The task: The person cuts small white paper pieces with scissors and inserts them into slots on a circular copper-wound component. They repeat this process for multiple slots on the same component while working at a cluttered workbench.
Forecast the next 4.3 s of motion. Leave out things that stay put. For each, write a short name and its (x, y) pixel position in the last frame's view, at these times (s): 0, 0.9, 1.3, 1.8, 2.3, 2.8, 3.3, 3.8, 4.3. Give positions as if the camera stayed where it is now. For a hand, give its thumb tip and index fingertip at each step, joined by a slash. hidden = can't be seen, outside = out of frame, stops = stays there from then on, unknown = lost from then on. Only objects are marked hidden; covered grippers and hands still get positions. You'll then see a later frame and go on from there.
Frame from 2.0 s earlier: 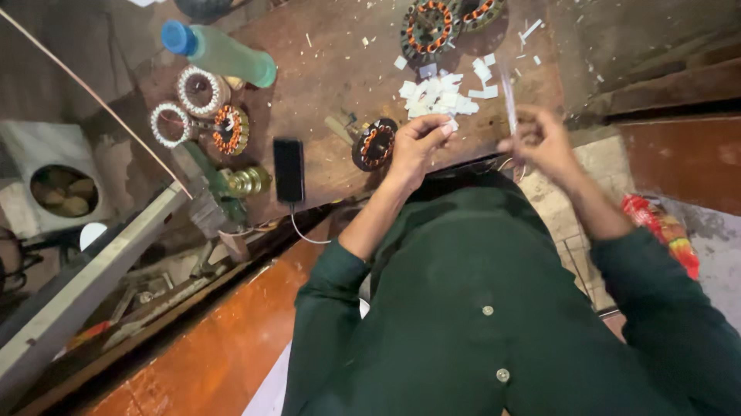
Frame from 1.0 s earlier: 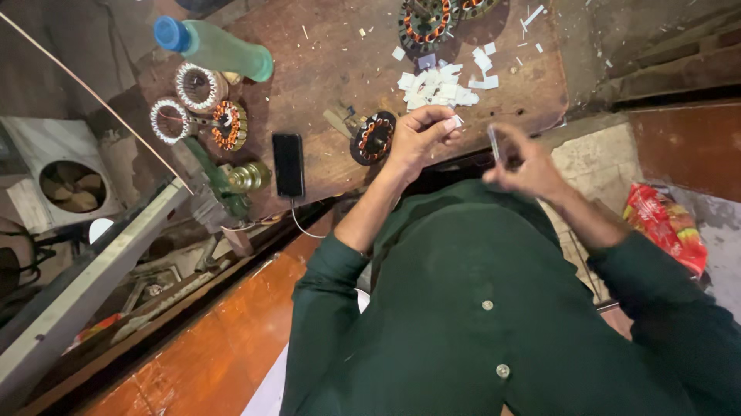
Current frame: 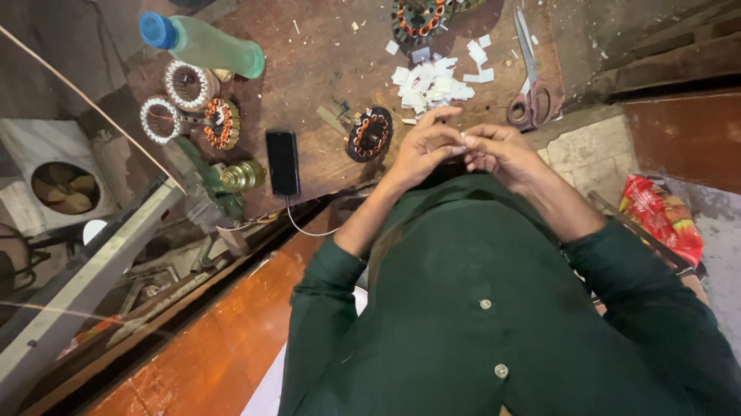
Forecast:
dark copper-wound stator: (369, 134) (369, 134) (369, 134) (369, 134) (369, 134) (373, 119) (376, 128) (393, 121) (391, 121)
small white paper piece: (464, 139) (449, 149) (448, 139) (408, 132) (373, 137) (365, 111) hidden hidden hidden
left hand: (457, 151)/(460, 143) (442, 154)/(443, 147) (444, 147)/(445, 140) (400, 148)/(400, 135) (370, 140)/(373, 138) (369, 115)/(370, 101) (373, 118)/(375, 103) (389, 133)/(391, 115) (388, 138)/(373, 110)
right hand: (471, 138)/(464, 138) (460, 150)/(454, 148) (453, 133)/(452, 133) (409, 140)/(411, 130) (380, 143)/(377, 136) (370, 118)/(368, 113) (370, 124)/(367, 118) (395, 126)/(386, 102) (406, 126)/(392, 105)

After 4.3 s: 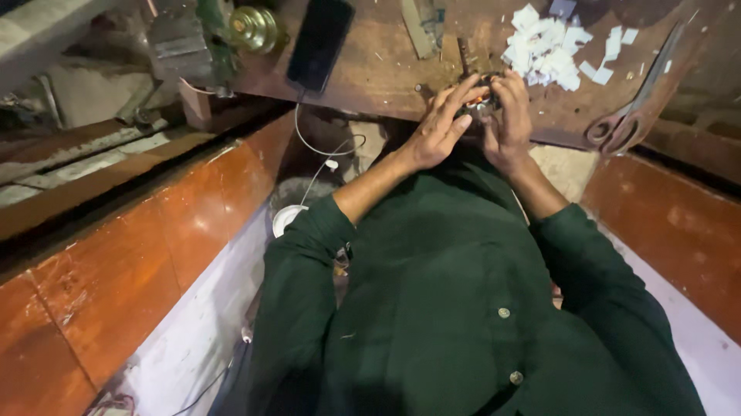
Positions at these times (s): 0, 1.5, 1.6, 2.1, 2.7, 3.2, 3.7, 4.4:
scissors with reddish handles: (638, 99) (638, 99) (638, 99) (638, 99) (643, 115) (578, 141) (506, 125) (502, 128)
dark copper-wound stator: (482, 101) (458, 90) (458, 92) (455, 96) (468, 114) stops
small white paper piece: hidden hidden hidden hidden (488, 61) (476, 69) (485, 83) (480, 86)
left hand: (468, 118)/(472, 76) (443, 70)/(448, 62) (445, 71)/(448, 62) (445, 75)/(447, 67) (481, 69)/(479, 63) (473, 74)/(476, 60) (476, 90)/(480, 75) (476, 91)/(478, 80)
right hand: (490, 113)/(497, 84) (553, 79)/(565, 75) (566, 78)/(574, 77) (556, 60)/(570, 53) (599, 126)/(634, 104) (558, 152)/(589, 123) (476, 173)/(507, 102) (490, 160)/(503, 108)

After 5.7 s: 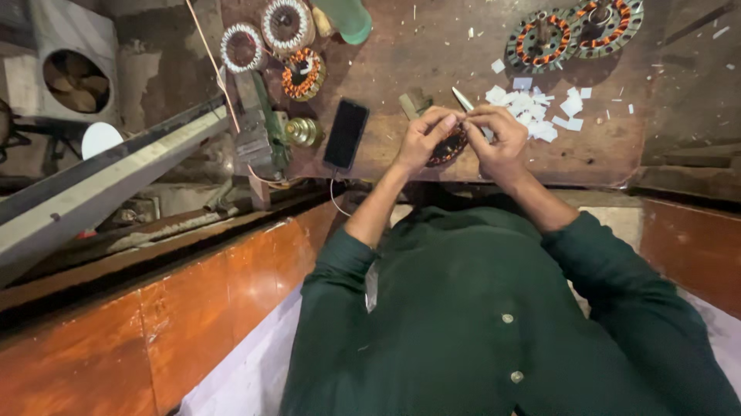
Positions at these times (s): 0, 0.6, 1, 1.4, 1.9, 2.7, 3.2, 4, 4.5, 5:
dark copper-wound stator: (447, 144) (442, 139) (435, 145) (432, 137) (435, 132) (451, 152) (460, 142) (443, 131) (445, 129) (444, 123)
left hand: (452, 121)/(461, 118) (431, 132)/(439, 122) (426, 127)/(436, 118) (424, 123)/(432, 114) (425, 121)/(433, 111) (448, 148)/(451, 126) (455, 151)/(454, 123) (430, 128)/(437, 115) (424, 129)/(421, 113) (407, 136)/(398, 120)
right hand: (467, 126)/(470, 119) (441, 138)/(445, 133) (438, 142)/(436, 134) (434, 127)/(440, 126) (439, 130)/(440, 122) (472, 150)/(464, 128) (469, 152)/(471, 129) (505, 120)/(516, 100) (522, 120)/(525, 105) (544, 116)/(548, 98)

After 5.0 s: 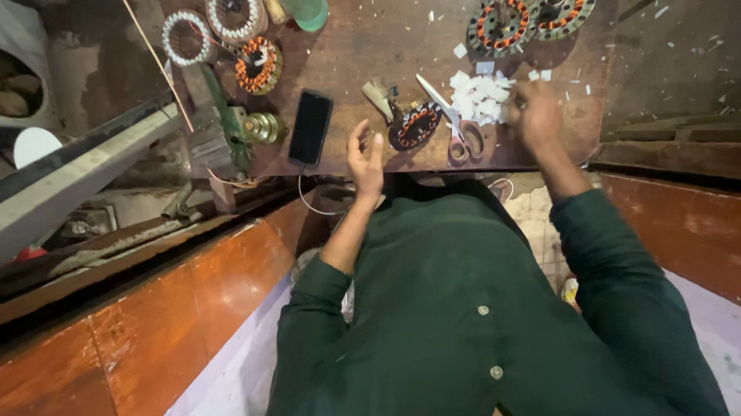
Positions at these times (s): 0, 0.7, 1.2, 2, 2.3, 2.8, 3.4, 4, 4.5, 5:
scissors with reddish handles: (450, 114) (450, 114) (446, 112) (474, 130) (460, 124) (445, 135) (440, 147) (437, 156) (436, 157) (420, 167)
small white paper piece: hidden hidden (418, 116) (368, 111) (359, 97) (358, 116) (155, 74) (405, 134) (399, 135) (394, 124)
left hand: (377, 137)/(366, 122) (421, 143)/(416, 129) (417, 118)/(418, 108) (362, 113)/(362, 102) (352, 103)/(353, 91) (347, 123)/(345, 108) (159, 88)/(147, 71) (403, 139)/(404, 126) (393, 142)/(395, 130) (388, 133)/(390, 119)
right hand: (509, 107)/(512, 89) (483, 105)/(485, 105) (451, 129)/(461, 118) (479, 121)/(449, 102) (470, 127)/(442, 104) (432, 152)/(432, 118) (438, 166)/(442, 147) (435, 175)/(435, 141) (433, 184)/(434, 148) (426, 205)/(426, 155)

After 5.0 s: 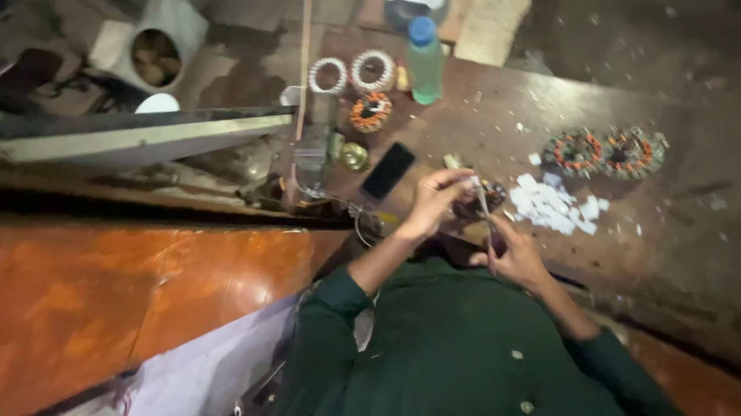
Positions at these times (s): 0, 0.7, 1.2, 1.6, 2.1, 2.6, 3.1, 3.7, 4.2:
scissors with reddish handles: (487, 220) (507, 216) (538, 196) (535, 193) (550, 197) stops
dark copper-wound stator: (478, 199) (478, 199) (478, 199) (478, 199) (478, 199) (478, 199) (483, 200) (485, 202) (501, 203)
small white paper piece: (474, 181) (495, 198) (483, 213) (481, 215) (484, 226) (482, 231) (490, 194) hidden hidden
left hand: (466, 185)/(471, 176) (486, 201)/(490, 194) (485, 213)/(485, 211) (479, 219)/(480, 215) (481, 229)/(480, 224) (476, 229)/(478, 228) (469, 192)/(473, 186) (483, 189)/(488, 185) (490, 213)/(494, 196)
right hand: (473, 261)/(488, 219) (474, 256)/(496, 200) (530, 229)/(542, 209) (505, 220)/(508, 213) (480, 219)/(461, 213) (491, 233)/(490, 229) (491, 204)/(494, 199) (487, 194)/(489, 190) (498, 208)/(505, 187)

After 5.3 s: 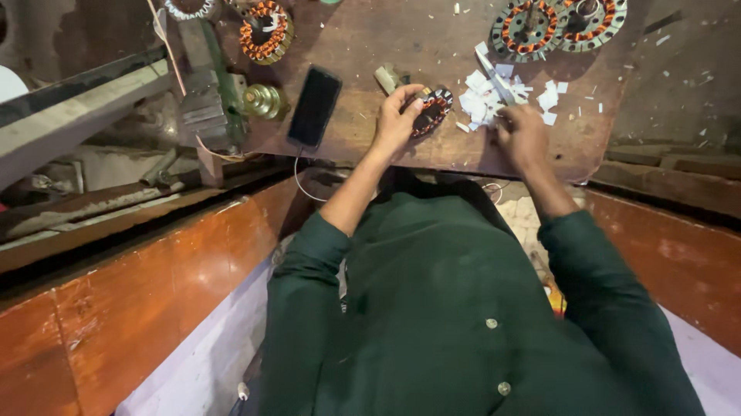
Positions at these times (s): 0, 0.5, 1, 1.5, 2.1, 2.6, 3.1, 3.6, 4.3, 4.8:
scissors with reddish handles: (506, 95) (506, 95) (506, 95) (506, 95) (529, 113) (620, 159) (619, 179) (613, 174) (555, 170) (549, 167)
small white paper piece: hidden hidden (504, 92) (482, 122) hidden hidden hidden hidden hidden hidden
small white paper piece: hidden hidden hidden hidden hidden hidden hidden hidden (533, 103) (521, 94)
left hand: (419, 104)/(420, 89) (415, 105)/(402, 83) (418, 134)/(415, 122) (479, 119)/(479, 116) (471, 125)/(467, 99) (516, 119)/(524, 102) (508, 99)/(504, 92) (511, 115)/(521, 104) (524, 108)/(531, 97) (518, 97)/(522, 85)
right hand: (498, 122)/(500, 112) (485, 103)/(492, 102) (503, 90)/(504, 95) (492, 121)/(489, 119) (532, 135)/(546, 111) (589, 186)/(589, 166) (590, 200)/(588, 178) (589, 200)/(584, 178) (519, 200)/(532, 169) (512, 197)/(532, 168)

